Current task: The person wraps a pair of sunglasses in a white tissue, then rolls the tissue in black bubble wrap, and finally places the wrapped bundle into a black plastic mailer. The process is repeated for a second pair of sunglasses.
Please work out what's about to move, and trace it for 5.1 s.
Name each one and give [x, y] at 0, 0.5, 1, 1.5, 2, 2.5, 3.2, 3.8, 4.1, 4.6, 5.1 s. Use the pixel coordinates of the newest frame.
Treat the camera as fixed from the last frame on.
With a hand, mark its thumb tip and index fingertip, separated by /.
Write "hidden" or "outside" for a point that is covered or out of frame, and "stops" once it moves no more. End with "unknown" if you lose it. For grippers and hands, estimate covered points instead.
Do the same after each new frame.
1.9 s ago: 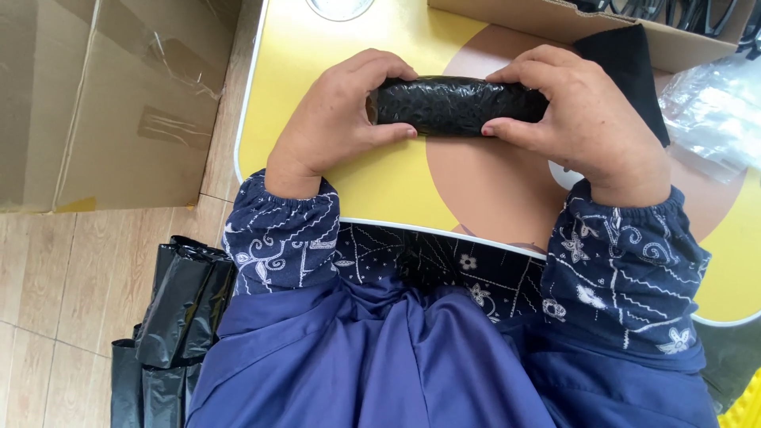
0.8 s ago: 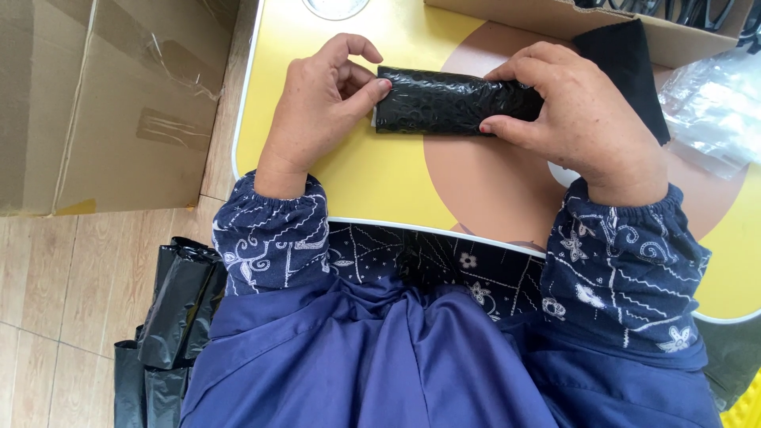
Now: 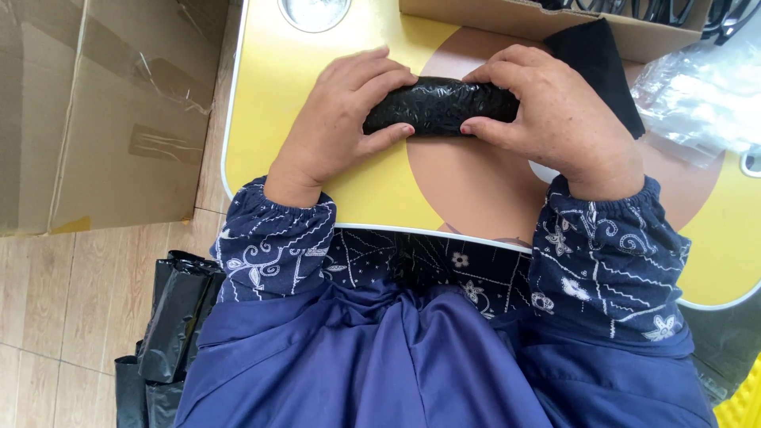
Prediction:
black bubble-wrapped bundle: [440, 107] [440, 104] [451, 100] [451, 102] [452, 110] [444, 99] [448, 106] [453, 111] stops
left hand: [411, 126]/[410, 78] [413, 129]/[411, 78] [415, 131]/[413, 74] [414, 132]/[412, 75] [417, 143]/[415, 79] [383, 132]/[400, 81] [398, 95]/[385, 51] [409, 100]/[411, 79] [523, 179]/[533, 162] [665, 367]/[745, 353] [632, 337]/[658, 312]
right hand: [465, 128]/[467, 80] [465, 111]/[469, 70] outside outside [466, 154]/[471, 83] [504, 129]/[493, 73] [514, 84]/[502, 79] [488, 78]/[505, 83] [579, 152]/[576, 142] [715, 306]/[716, 300] [635, 280]/[677, 286]

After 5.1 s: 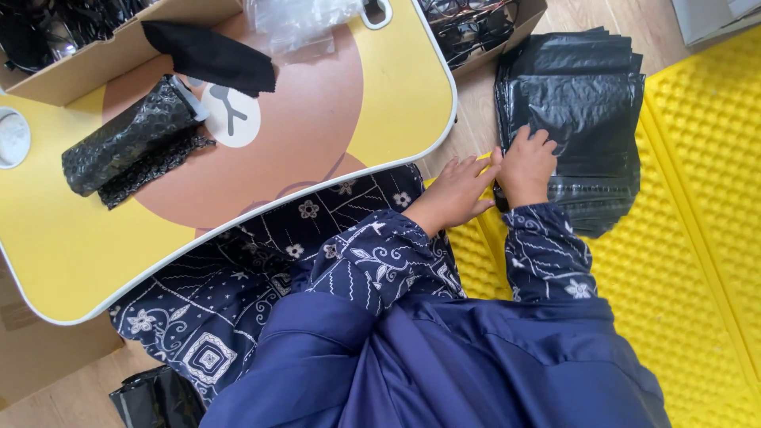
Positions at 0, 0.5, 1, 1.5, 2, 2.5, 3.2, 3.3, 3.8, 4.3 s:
black bubble-wrapped bundle: [137, 140] [137, 140] [137, 140] [137, 140] hidden hidden [159, 107] [158, 114] [175, 119] [105, 73]
black plastic mailer: [575, 145] [542, 169] [544, 177] [391, 113] outside outside outside outside outside outside
left hand: [495, 203]/[502, 167] [509, 201]/[501, 168] [502, 196]/[498, 171] [407, 140]/[444, 100] [87, 178]/[46, 159] [42, 187]/outside [137, 215]/[71, 187] [106, 224]/[39, 199] [152, 210]/[101, 181] [111, 188]/[99, 194]
right hand: [498, 150]/[527, 132] [481, 175]/[487, 171] [499, 172]/[504, 171] [434, 184]/[445, 184] [175, 250]/[179, 242] [121, 147]/[101, 136] [144, 109]/[145, 101] [144, 116]/[147, 100] [175, 150]/[164, 98] [115, 98]/[80, 21]

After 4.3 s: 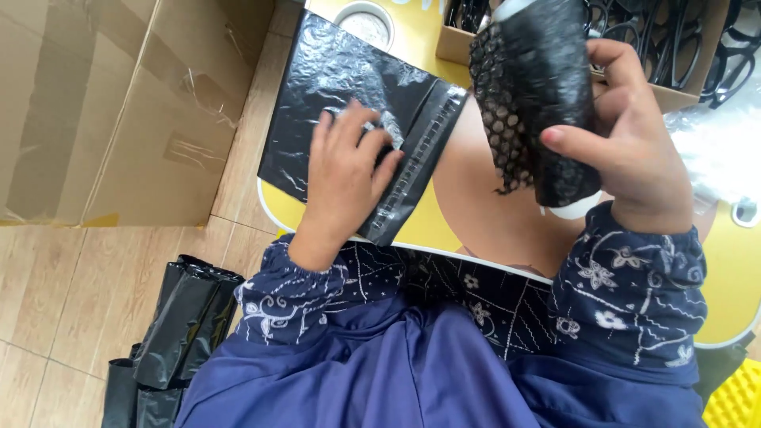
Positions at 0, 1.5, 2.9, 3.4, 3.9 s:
black bubble-wrapped bundle: [541, 101] [480, 177] [437, 214] [425, 218] [413, 204]
black plastic mailer: [354, 125] [362, 125] [379, 124] stops
left hand: [396, 151]/[382, 148] [409, 159]/[405, 162] [382, 223]/[390, 189] [381, 213]/[376, 215] [373, 201]/[371, 206]
right hand: [544, 132]/[573, 55] [459, 172]/[449, 117] [494, 151]/[465, 103] [444, 246]/[424, 215] [422, 213]/[415, 180]

